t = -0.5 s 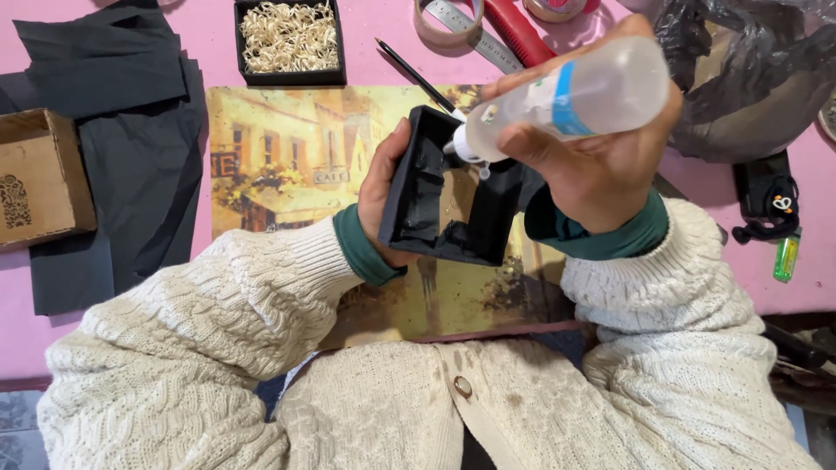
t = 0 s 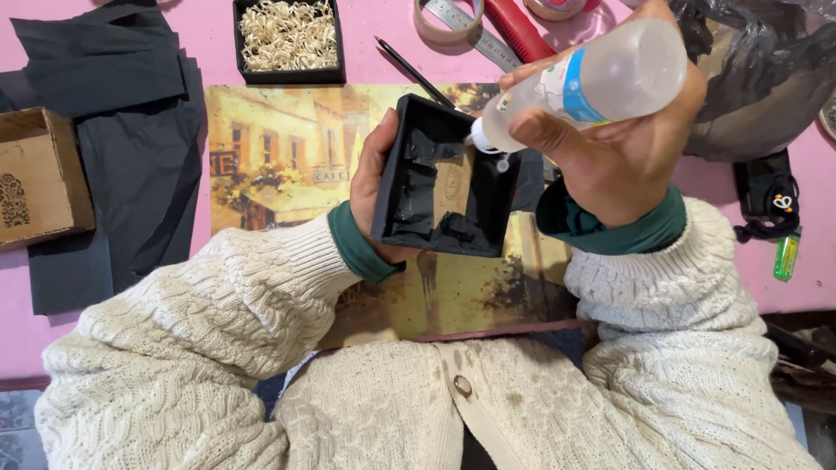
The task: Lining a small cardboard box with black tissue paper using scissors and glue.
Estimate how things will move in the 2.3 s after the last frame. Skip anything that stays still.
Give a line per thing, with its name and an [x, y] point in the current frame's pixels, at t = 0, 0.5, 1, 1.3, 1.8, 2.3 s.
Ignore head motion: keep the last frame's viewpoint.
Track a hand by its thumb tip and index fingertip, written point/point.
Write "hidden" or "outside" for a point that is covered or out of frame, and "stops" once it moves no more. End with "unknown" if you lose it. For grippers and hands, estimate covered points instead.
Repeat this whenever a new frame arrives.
small cardboard box lined with black paper: [447, 176] [438, 172] [441, 174] [436, 175] [428, 159] [430, 158]
clear glue bottle with blue label: [581, 87] [590, 85] [581, 87] [588, 82] [611, 79] [577, 91]
left hand: [390, 119]/[450, 125] [383, 106]/[482, 109] [386, 113]/[470, 119] [381, 111]/[470, 118] [365, 100]/[439, 101] [368, 98]/[470, 94]
right hand: [513, 135]/[593, 15] [518, 138]/[599, 62] [509, 135]/[597, 61] [522, 133]/[639, 42] [542, 134]/[662, 58] [510, 149]/[573, 55]

